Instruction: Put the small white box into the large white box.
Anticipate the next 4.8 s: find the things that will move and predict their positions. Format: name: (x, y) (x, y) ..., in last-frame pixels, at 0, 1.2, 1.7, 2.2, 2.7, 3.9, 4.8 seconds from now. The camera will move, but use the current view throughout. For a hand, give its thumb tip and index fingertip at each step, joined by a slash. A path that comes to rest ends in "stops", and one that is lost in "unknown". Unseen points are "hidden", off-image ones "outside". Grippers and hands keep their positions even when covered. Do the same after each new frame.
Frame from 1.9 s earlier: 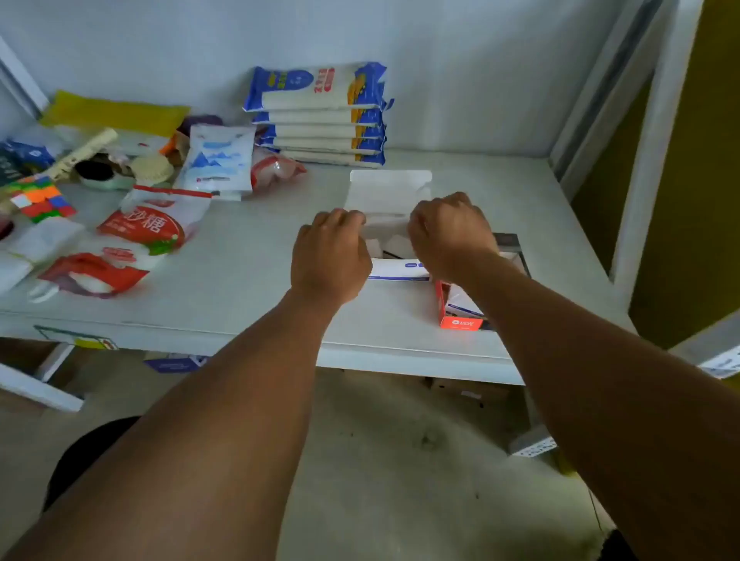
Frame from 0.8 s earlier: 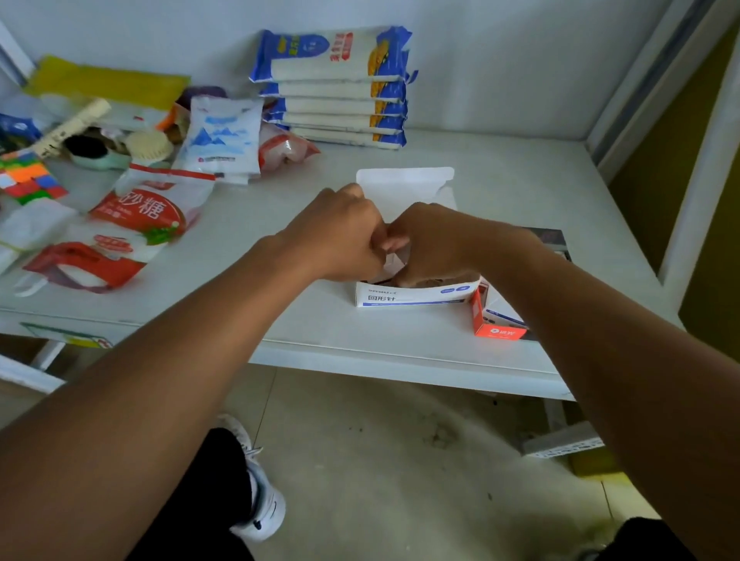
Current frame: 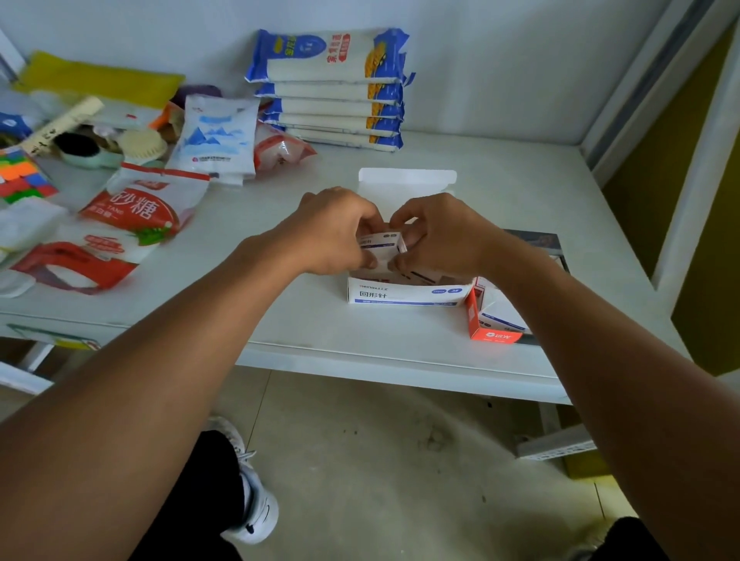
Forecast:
small white box: (383, 248) (395, 236) (377, 250) (379, 263) (386, 261) stops
small white box: (423, 275) (423, 275) (420, 271) (418, 267) (432, 234) (430, 228) (424, 253)
left hand: (382, 261)/(385, 232) (395, 251)/(393, 214) (360, 260)/(371, 224) (373, 255)/(392, 229) (382, 225)/(392, 211) (424, 246)/(420, 217) (365, 251)/(380, 222)
right hand: (388, 265)/(388, 231) (402, 262)/(408, 224) (393, 252)/(397, 239) (434, 262)/(425, 254) (412, 254)/(417, 219) (424, 251)/(437, 210) (429, 257)/(442, 229)

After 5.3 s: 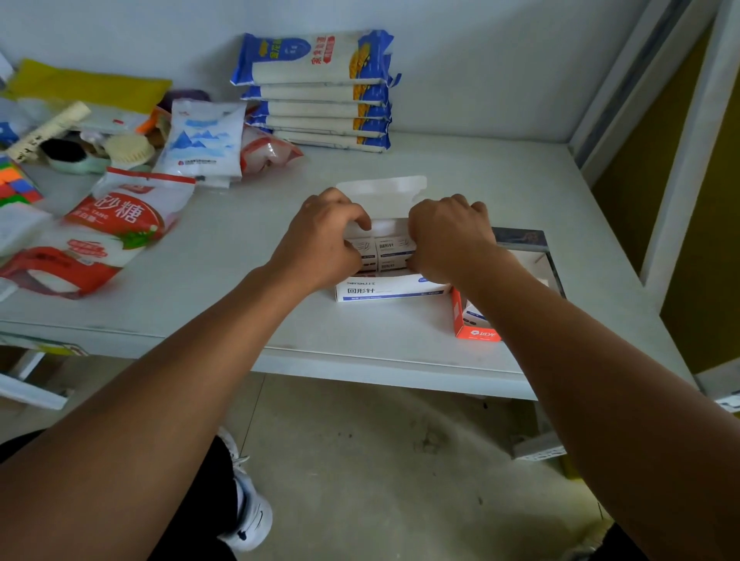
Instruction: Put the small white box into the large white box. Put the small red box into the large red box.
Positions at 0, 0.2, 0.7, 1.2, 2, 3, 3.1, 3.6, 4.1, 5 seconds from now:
small white box: (395, 253) (395, 254) hidden hidden (408, 268) stops
small red box: hidden hidden hidden hidden (398, 236) (513, 242) (513, 257) (494, 261) stops
small white box: (475, 312) (475, 312) (475, 312) (475, 312) (475, 312) (475, 312) (475, 312) (475, 312) (485, 304) (456, 200)
left hand: (341, 247)/(363, 223) (335, 246)/(364, 227) (339, 232)/(361, 220) (351, 242)/(365, 235) (387, 224)/(389, 213) (441, 218)/(445, 218) (442, 223)/(448, 221) (438, 233)/(445, 238) (436, 238)/(446, 237) (435, 190)/(445, 214)
right hand: (414, 259)/(417, 228) (411, 246)/(415, 223) (369, 260)/(363, 268) (361, 273)/(376, 269) (410, 235)/(398, 231) (506, 225)/(507, 233) (509, 245)/(512, 250) (499, 243)/(506, 251) (475, 322)/(471, 289) (468, 226)/(472, 188)

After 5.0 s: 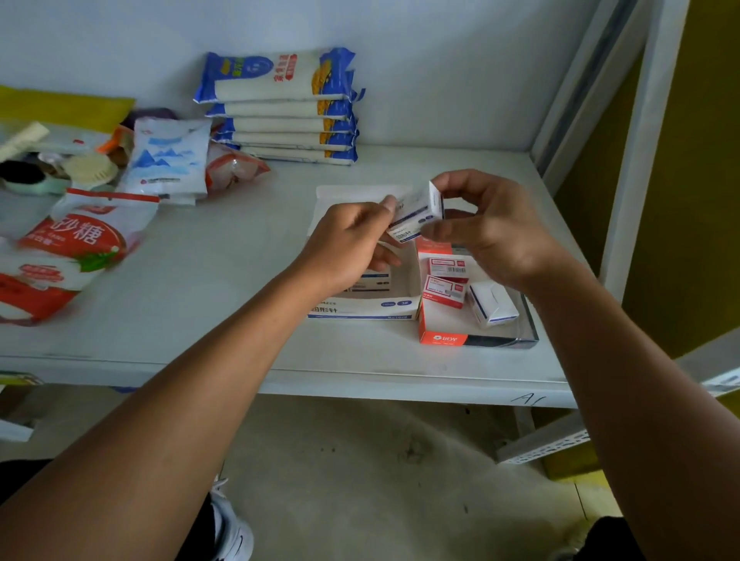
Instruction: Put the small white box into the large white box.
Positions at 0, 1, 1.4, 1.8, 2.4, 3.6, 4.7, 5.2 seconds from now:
small white box: (414, 212) (358, 233) (329, 276) (331, 294) hidden hidden hidden hidden
small white box: (494, 302) (494, 302) (494, 302) (494, 302) (494, 302) (392, 241) (364, 278) (379, 278)
left hand: (392, 203)/(404, 226) (354, 259)/(343, 225) (324, 226)/(322, 247) (324, 237)/(319, 250) (392, 261)/(392, 266) (376, 235)/(387, 228) (342, 277)/(361, 278) (347, 256)/(369, 259)
right hand: (424, 237)/(427, 200) (372, 256)/(373, 232) (342, 296)/(343, 274) (354, 308)/(352, 292) (469, 264)/(473, 254) (387, 273)/(391, 234) (371, 284)/(364, 284) (359, 274)/(359, 253)

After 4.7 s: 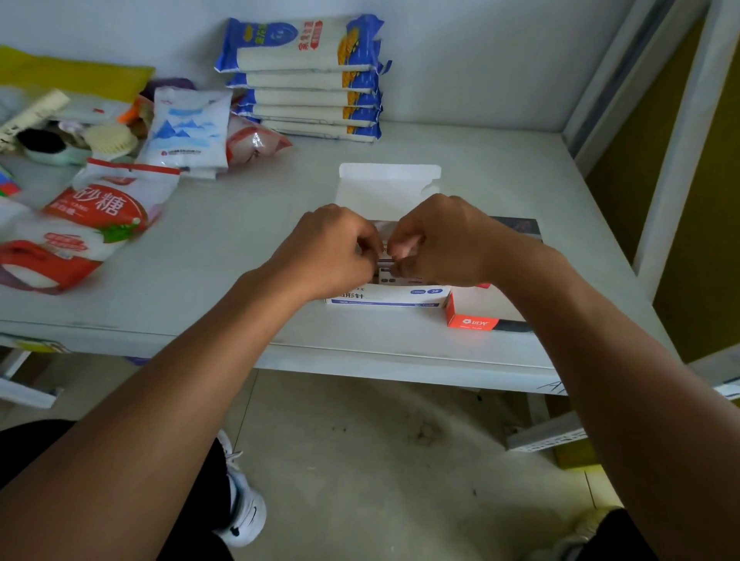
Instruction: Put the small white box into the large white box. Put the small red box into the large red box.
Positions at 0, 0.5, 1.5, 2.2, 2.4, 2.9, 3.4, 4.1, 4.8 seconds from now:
small white box: (390, 257) (407, 257) (403, 262) (399, 273) (399, 278) (399, 278) hidden hidden hidden
small red box: (471, 275) (471, 275) (471, 275) (471, 275) (471, 275) (471, 275) (473, 276) (523, 260) (505, 244)
left hand: (368, 255)/(387, 257) (374, 233)/(397, 237) (398, 285)/(398, 255) (395, 283)/(392, 263) (412, 259)/(405, 256) (458, 229)/(460, 234) (445, 231)/(448, 241) (480, 243)/(483, 233) (464, 271)/(465, 236)
right hand: (398, 263)/(390, 263) (388, 251)/(386, 230) (411, 283)/(406, 253) (405, 274)/(406, 268) (425, 222)/(417, 223) (487, 255)/(482, 233) (467, 287)/(469, 255) (517, 264)/(520, 234) (494, 259)/(483, 229)

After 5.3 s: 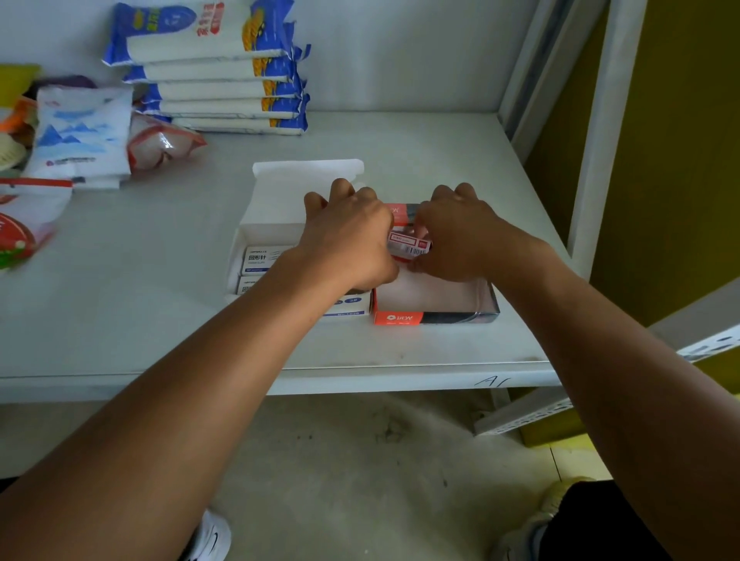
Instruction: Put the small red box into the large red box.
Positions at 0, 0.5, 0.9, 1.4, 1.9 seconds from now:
small red box: (407, 244) (408, 240) (418, 233) (417, 223) (405, 247)
small red box: (436, 244) (440, 253) (444, 260) stops
left hand: (394, 258)/(387, 224) (403, 253)/(394, 234) (424, 242)/(409, 237) (420, 227)/(404, 211) (379, 220)/(378, 189)
right hand: (394, 253)/(411, 226) (405, 258)/(419, 227) (421, 240)/(432, 225) (412, 244)/(421, 212) (423, 268)/(424, 223)

